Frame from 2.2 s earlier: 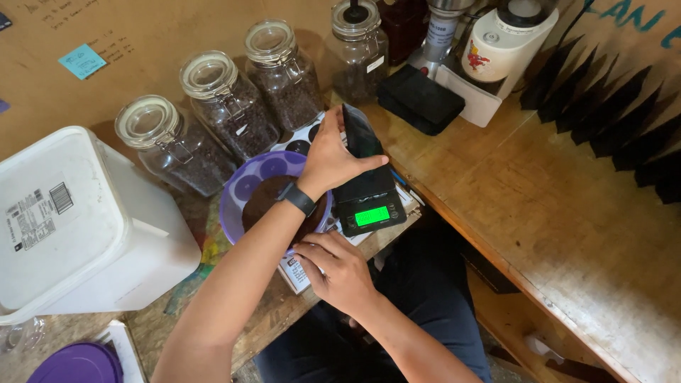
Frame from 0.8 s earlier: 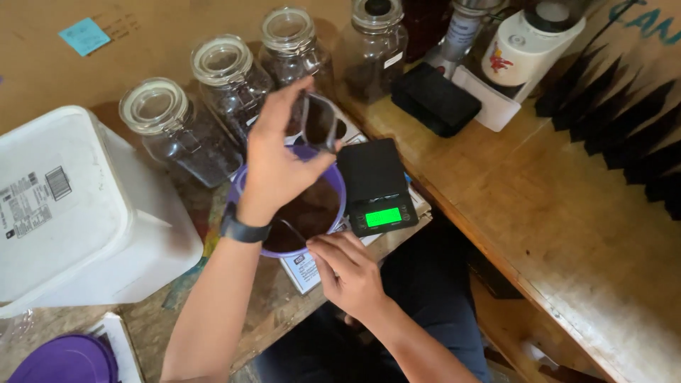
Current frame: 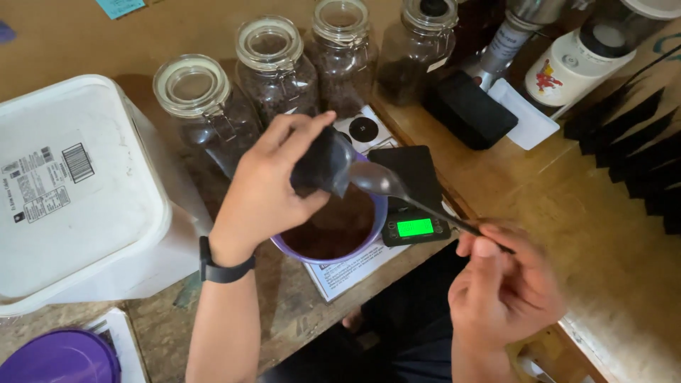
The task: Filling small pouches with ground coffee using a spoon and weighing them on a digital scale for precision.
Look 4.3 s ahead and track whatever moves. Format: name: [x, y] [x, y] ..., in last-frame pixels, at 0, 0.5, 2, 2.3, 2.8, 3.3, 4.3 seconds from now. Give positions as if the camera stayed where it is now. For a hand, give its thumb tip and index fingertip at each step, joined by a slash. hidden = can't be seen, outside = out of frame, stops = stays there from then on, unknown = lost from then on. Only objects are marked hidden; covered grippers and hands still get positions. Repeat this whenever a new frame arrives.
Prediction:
small black coffee pouch: [322, 163] [363, 183] [368, 189] [362, 184] [340, 172] [321, 151] [418, 145]
long black spoon: [426, 209] [381, 199] [404, 208] [429, 198] [431, 195] [390, 226] [370, 260]
left hand: [320, 188]/[335, 117] [353, 206]/[379, 142] [355, 218]/[382, 148] [346, 213]/[371, 142] [332, 200]/[349, 128] [334, 180]/[315, 99] [435, 170]/[411, 114]
right hand: [481, 237]/[483, 232] [389, 209]/[385, 204] [428, 217]/[430, 207] [468, 206]/[468, 199] [485, 210]/[487, 208] [422, 241]/[425, 233] [381, 265]/[381, 261]

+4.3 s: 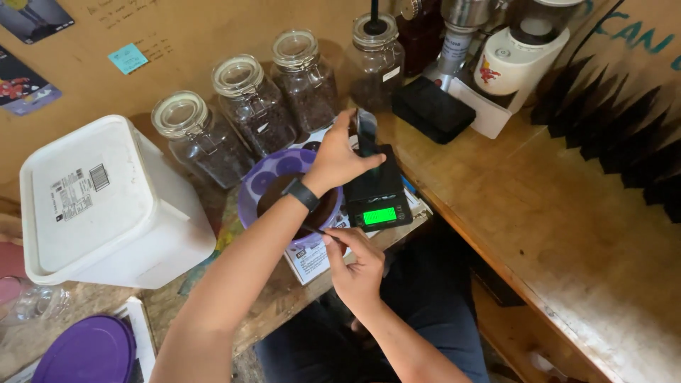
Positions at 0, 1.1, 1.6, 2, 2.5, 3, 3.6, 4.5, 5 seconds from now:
small black coffee pouch: [366, 137] [365, 140] [366, 140] [364, 140] [315, 112] [254, 135] [278, 164] stops
long black spoon: [315, 230] [317, 228] [317, 228] [317, 228] [315, 221] [327, 201] [316, 179] [310, 180] [347, 175]
left hand: [381, 156]/[358, 112] [391, 164]/[355, 113] [389, 165]/[352, 113] [390, 161]/[353, 113] [345, 132]/[312, 82] [281, 159]/[248, 97] [290, 185]/[281, 120] stops
right hand: [325, 235]/[324, 230] [327, 234]/[325, 231] [328, 234]/[325, 232] [327, 233]/[324, 230] [326, 232]/[322, 226] [353, 219]/[352, 214] [342, 198]/[349, 192] [329, 186]/[330, 185] [384, 178]/[392, 174]

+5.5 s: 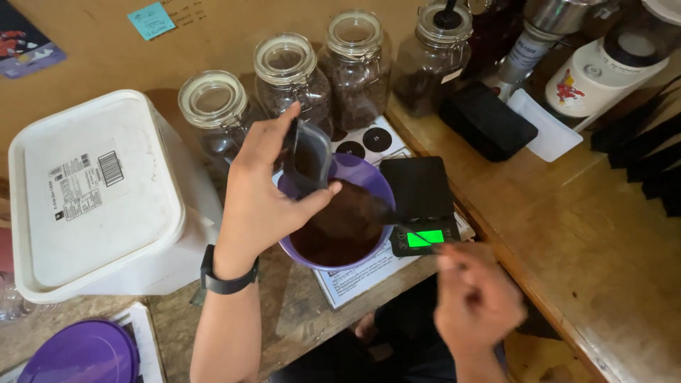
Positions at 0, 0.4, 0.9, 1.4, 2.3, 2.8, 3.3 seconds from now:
small black coffee pouch: [306, 157] [321, 157] [412, 136] [431, 156] [435, 158] [435, 157] [429, 154]
long black spoon: [410, 231] [372, 245] [359, 264] hidden hidden hidden hidden
left hand: [337, 186]/[300, 104] [358, 185]/[310, 105] [444, 169]/[406, 97] [454, 184]/[427, 122] [464, 193]/[428, 118] [462, 191]/[427, 118] [454, 187]/[420, 126]
right hand: [442, 261]/[443, 256] [388, 268]/[381, 258] [373, 278]/[362, 271] [370, 275]/[358, 269] [365, 273]/[355, 266] [365, 273]/[355, 265] [356, 271]/[357, 255]

